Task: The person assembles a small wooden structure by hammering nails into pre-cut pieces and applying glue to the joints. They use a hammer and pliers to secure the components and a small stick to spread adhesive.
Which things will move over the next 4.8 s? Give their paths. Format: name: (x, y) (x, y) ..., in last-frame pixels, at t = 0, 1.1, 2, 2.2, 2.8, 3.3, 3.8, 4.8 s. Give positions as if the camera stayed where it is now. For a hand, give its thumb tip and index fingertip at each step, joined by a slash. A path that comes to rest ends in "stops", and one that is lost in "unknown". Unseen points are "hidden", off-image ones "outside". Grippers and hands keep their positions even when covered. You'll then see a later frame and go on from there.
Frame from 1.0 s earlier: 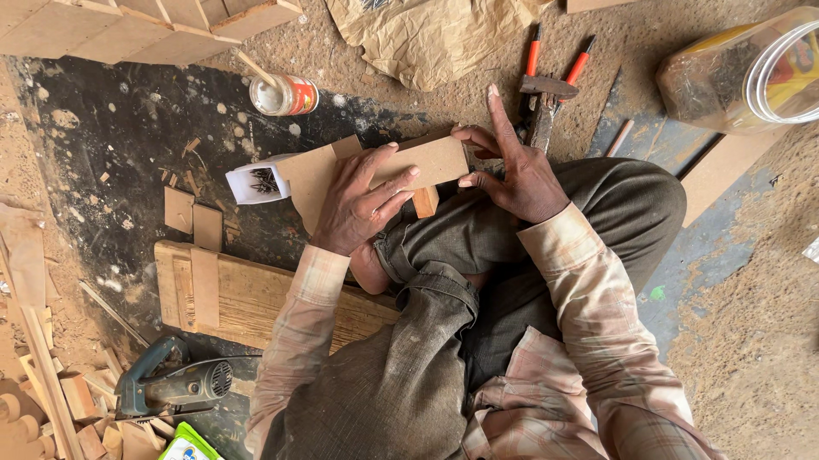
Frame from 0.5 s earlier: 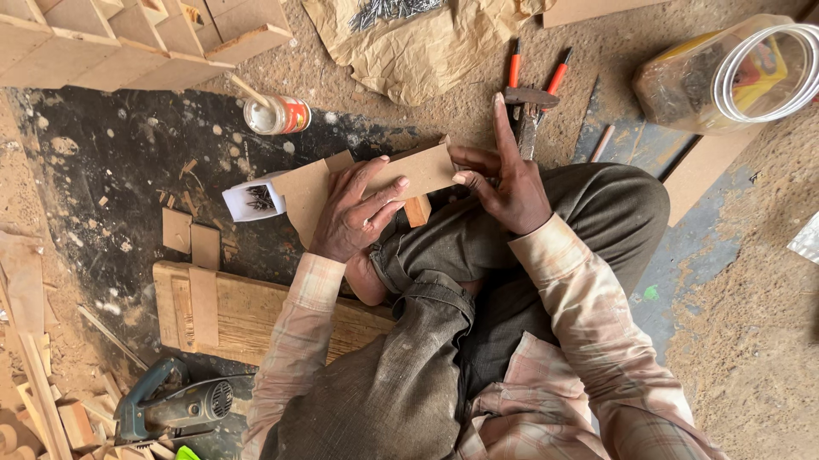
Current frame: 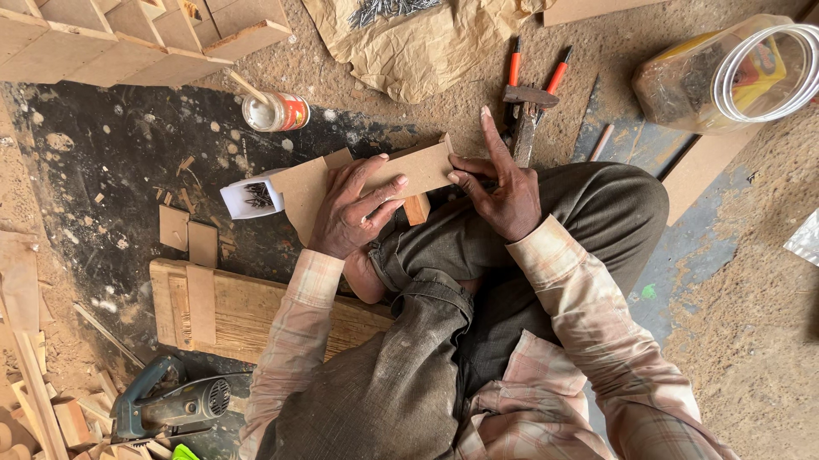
left hand: (399, 203)/(405, 178) (398, 204)/(403, 180) (397, 201)/(403, 178) (396, 202)/(402, 180) (397, 202)/(402, 180) (396, 204)/(402, 180) (397, 202)/(402, 178) (359, 14)/outside
right hand: (452, 176)/(490, 109) (453, 187)/(477, 106) (457, 194)/(468, 119) (456, 191)/(450, 110) (450, 186)/(439, 125) (447, 185)/(438, 122) (448, 183)/(442, 118) (447, 179)/(445, 111)

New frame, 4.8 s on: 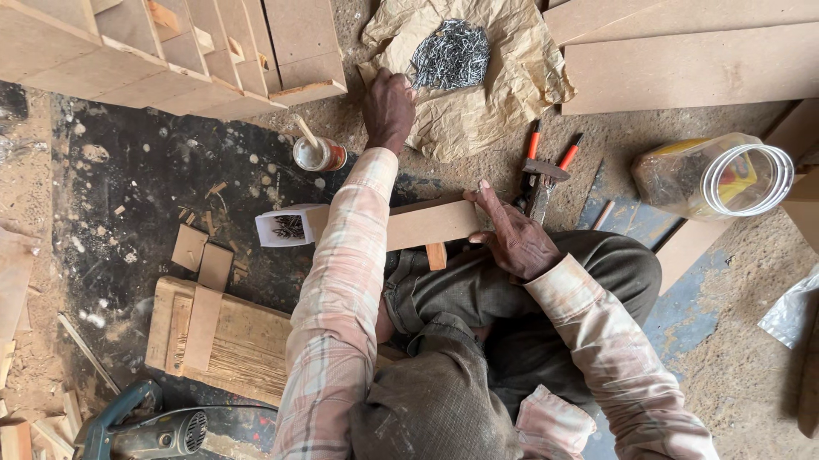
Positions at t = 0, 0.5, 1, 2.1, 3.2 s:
hammer with rusty head: (539, 192) (539, 192) (539, 192) (539, 192) (532, 207)
left hand: (409, 90)/(405, 74) (414, 86)/(407, 73) (406, 77)/(413, 60) (449, 243)/(446, 238) (447, 243)/(443, 239)
right hand: (475, 237)/(486, 181) (482, 236)/(493, 181) (486, 239)/(497, 182) (474, 250)/(497, 182) (517, 223)/(569, 170)

